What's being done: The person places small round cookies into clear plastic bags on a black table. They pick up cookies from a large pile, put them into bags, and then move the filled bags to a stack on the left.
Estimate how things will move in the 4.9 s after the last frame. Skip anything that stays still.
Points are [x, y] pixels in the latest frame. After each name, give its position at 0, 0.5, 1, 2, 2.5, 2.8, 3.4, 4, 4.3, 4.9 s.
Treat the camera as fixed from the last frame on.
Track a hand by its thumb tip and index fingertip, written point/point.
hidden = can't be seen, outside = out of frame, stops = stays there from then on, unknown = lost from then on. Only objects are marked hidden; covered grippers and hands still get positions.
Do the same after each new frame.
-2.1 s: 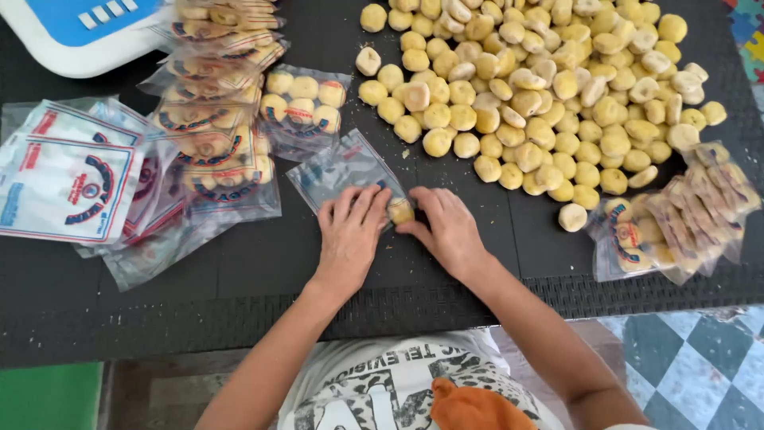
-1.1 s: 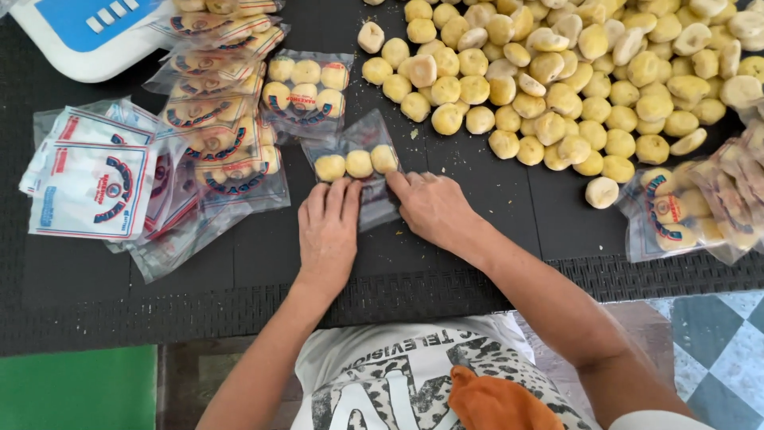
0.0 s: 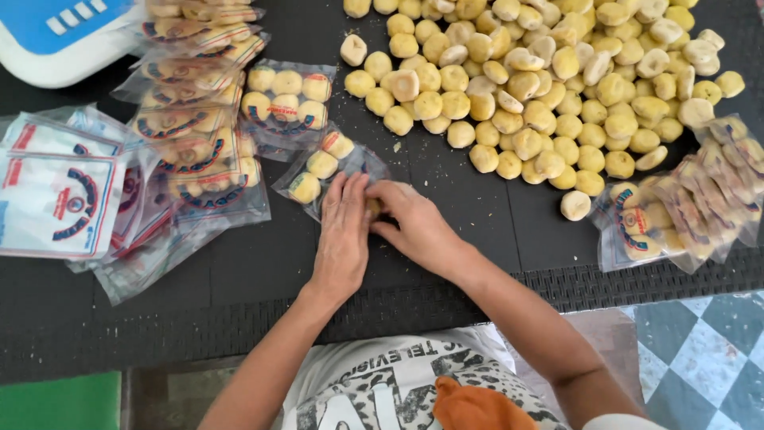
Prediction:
clear printed plastic bag: [332, 176] [335, 183] [334, 186] [334, 182] [331, 179] [331, 178] [318, 181] [349, 181] [350, 177] [355, 162]
round yellow cookie: [338, 146] [338, 146] [338, 146] [338, 146] [338, 146] [338, 146] [338, 146] [365, 152] [368, 147] [375, 143]
round yellow cookie: [374, 207] hidden hidden hidden hidden hidden hidden [331, 203] [329, 190] [335, 192]
round yellow cookie: [398, 121] [425, 121] [424, 140] hidden hidden hidden hidden [358, 198] [354, 180] [362, 182]
round yellow cookie: hidden hidden hidden hidden [432, 90] [398, 227] [360, 181] [383, 191] [381, 178] [388, 177]
left hand: [369, 211]/[367, 177] [354, 215]/[365, 180] [358, 212]/[365, 188] [368, 217]/[378, 192] [367, 209]/[371, 193] [370, 210]/[372, 189] [354, 211]/[365, 192] [356, 218]/[357, 210] [353, 215]/[359, 199] [388, 173]/[394, 165]
right hand: [372, 226]/[362, 193] [415, 140]/[435, 111] [412, 164]/[424, 128] [487, 156]/[481, 132] [426, 107]/[431, 83] [389, 249]/[396, 214] [361, 198]/[372, 189] [394, 204]/[393, 203] [397, 205]/[381, 195] [407, 208]/[407, 209]

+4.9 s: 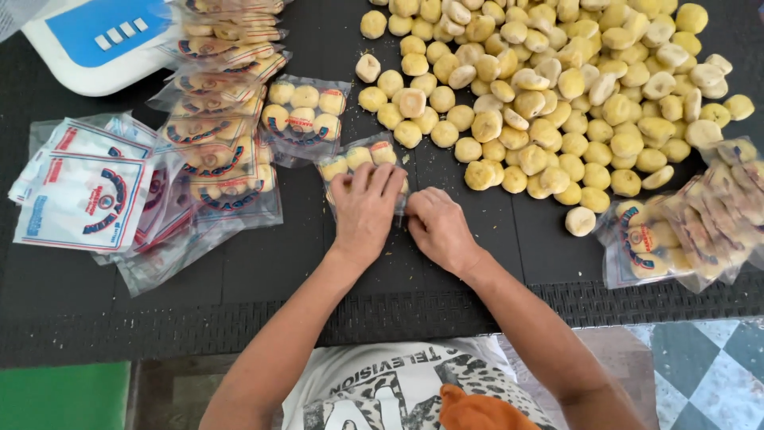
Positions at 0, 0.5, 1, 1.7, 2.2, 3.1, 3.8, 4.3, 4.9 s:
clear printed plastic bag: [364, 171] [369, 190] [334, 190] [324, 73] [318, 78] stops
clear printed plastic bag: hidden hidden hidden hidden [150, 207] [389, 198] [363, 181] [345, 210] [367, 188]
round yellow cookie: [383, 153] [388, 160] [369, 115] [346, 59] stops
round yellow cookie: hidden hidden hidden hidden hidden hidden [411, 103] [393, 197] hidden
left hand: [394, 180]/[400, 174] [363, 214]/[371, 205] [262, 193]/[271, 205] [123, 201]/[120, 199] [164, 188]/[158, 188] [380, 198]/[358, 201] [372, 194]/[356, 192] [379, 211]/[370, 222] [397, 216]/[391, 226]
right hand: [413, 216]/[412, 216] [417, 221]/[417, 219] [373, 189]/[361, 193] [314, 125]/[311, 115] [346, 191]/[348, 189] [398, 161]/[407, 130] [411, 98]/[424, 101] [392, 204]/[395, 188] [392, 238]/[396, 203]

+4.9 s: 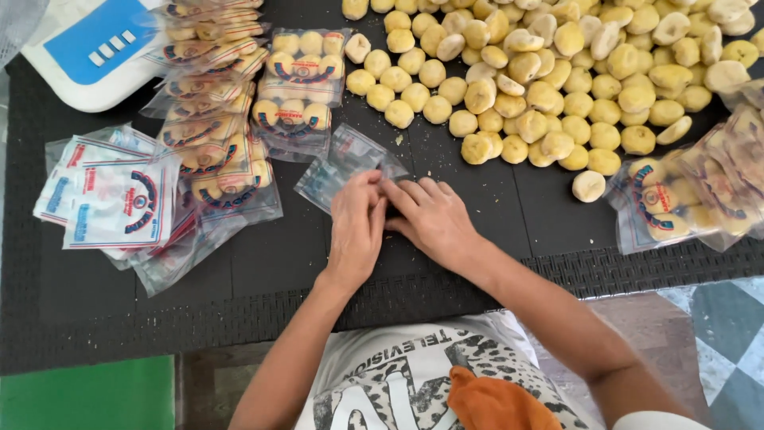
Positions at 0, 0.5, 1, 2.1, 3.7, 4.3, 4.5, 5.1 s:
clear printed plastic bag: [350, 171] [339, 175] [336, 172] [334, 171] hidden [355, 167] [352, 170] [345, 176]
round yellow cookie: [437, 110] [437, 110] [395, 126] hidden hidden hidden hidden [350, 187]
round yellow cookie: hidden hidden [374, 117] [376, 121] hidden hidden hidden [376, 181]
left hand: [383, 196]/[377, 206] [368, 211]/[365, 178] [355, 213]/[366, 175] [356, 202]/[363, 177] unknown
right hand: [385, 219]/[384, 184] [393, 213]/[368, 209] [388, 134]/[393, 115] [370, 134]/[373, 110] [385, 185]/[378, 165] [380, 203]/[380, 195] [388, 206]/[390, 203] [391, 198]/[389, 191]

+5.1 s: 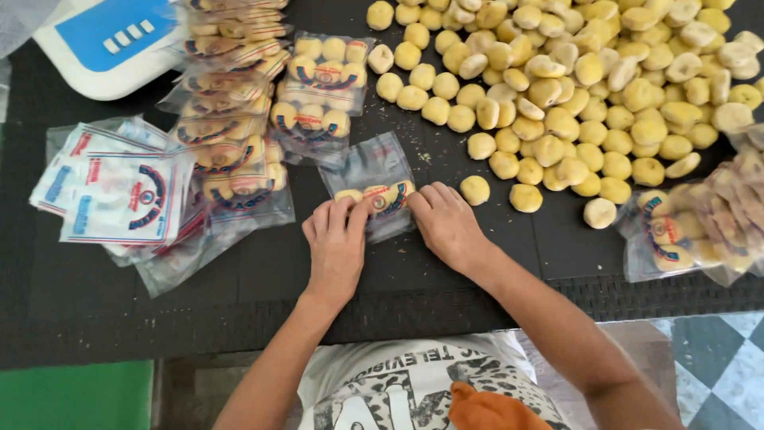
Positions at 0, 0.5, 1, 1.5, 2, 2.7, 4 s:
clear printed plastic bag: [370, 186] [382, 201] [382, 200] [377, 195] [374, 193] [376, 184] [374, 184]
round yellow cookie: [349, 198] [363, 215] [359, 199] [348, 186] [335, 186] stops
round yellow cookie: [376, 198] [391, 213] [388, 201] [373, 175] [357, 170] stops
round yellow cookie: [401, 193] [418, 208] [414, 201] [397, 165] [377, 154] stops
round yellow cookie: [475, 190] [475, 190] [475, 190] [475, 190] [476, 172] [477, 147] hidden
left hand: [366, 222]/[369, 204] [382, 240]/[387, 231] [378, 235]/[385, 219] [370, 239]/[368, 199] [384, 230]/[389, 194] [402, 211]/[400, 179] [410, 213]/[408, 195]
right hand: [412, 211]/[411, 204] [432, 225]/[423, 221] [430, 219]/[422, 210] [433, 214]/[406, 180] [438, 205]/[443, 148] [472, 162]/[484, 129] [486, 171]/[493, 156]

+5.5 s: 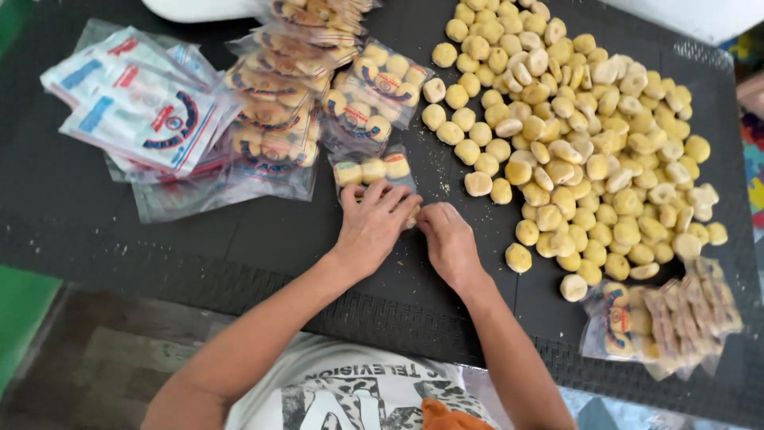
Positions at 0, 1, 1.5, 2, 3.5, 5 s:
clear printed plastic bag: [374, 182] [385, 194] [395, 193] [388, 188] [400, 17] [395, 48]
round yellow cookie: [347, 174] [366, 164] [377, 168] [374, 172] hidden hidden
round yellow cookie: [372, 170] [390, 170] [402, 177] hidden hidden hidden
round yellow cookie: [396, 166] [415, 176] [426, 186] hidden hidden hidden
round yellow cookie: [411, 219] [408, 202] hidden hidden hidden hidden
left hand: [412, 219]/[416, 200] [356, 211]/[361, 207] [365, 216]/[372, 212] [363, 227]/[367, 229] [203, 128]/[166, 101] unknown
right hand: [417, 221]/[418, 221] [410, 228]/[403, 218] [384, 232]/[379, 215] [373, 223]/[367, 199] [425, 25]/[423, 22] [439, 214]/[434, 217]

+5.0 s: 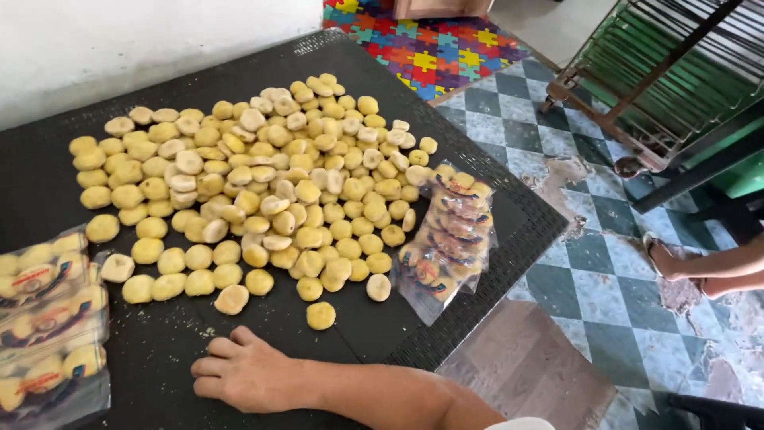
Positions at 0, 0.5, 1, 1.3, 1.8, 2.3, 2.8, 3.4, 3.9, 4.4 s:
round yellow cookie: [138, 289] [138, 289] [138, 289] [138, 289] [131, 293] [152, 317] hidden hidden hidden hidden
round yellow cookie: [168, 285] [168, 285] [168, 285] [168, 285] [168, 285] [168, 285] [168, 285] [168, 285] [171, 321] hidden
right hand: [204, 382]/[205, 387] [208, 388]/[207, 389] outside [155, 426]/[160, 415] [147, 301]/[133, 301] [139, 343]/[140, 310] [207, 428]/[180, 411] [215, 394]/[227, 382] [153, 366]/[157, 334] [219, 421]/[187, 414]

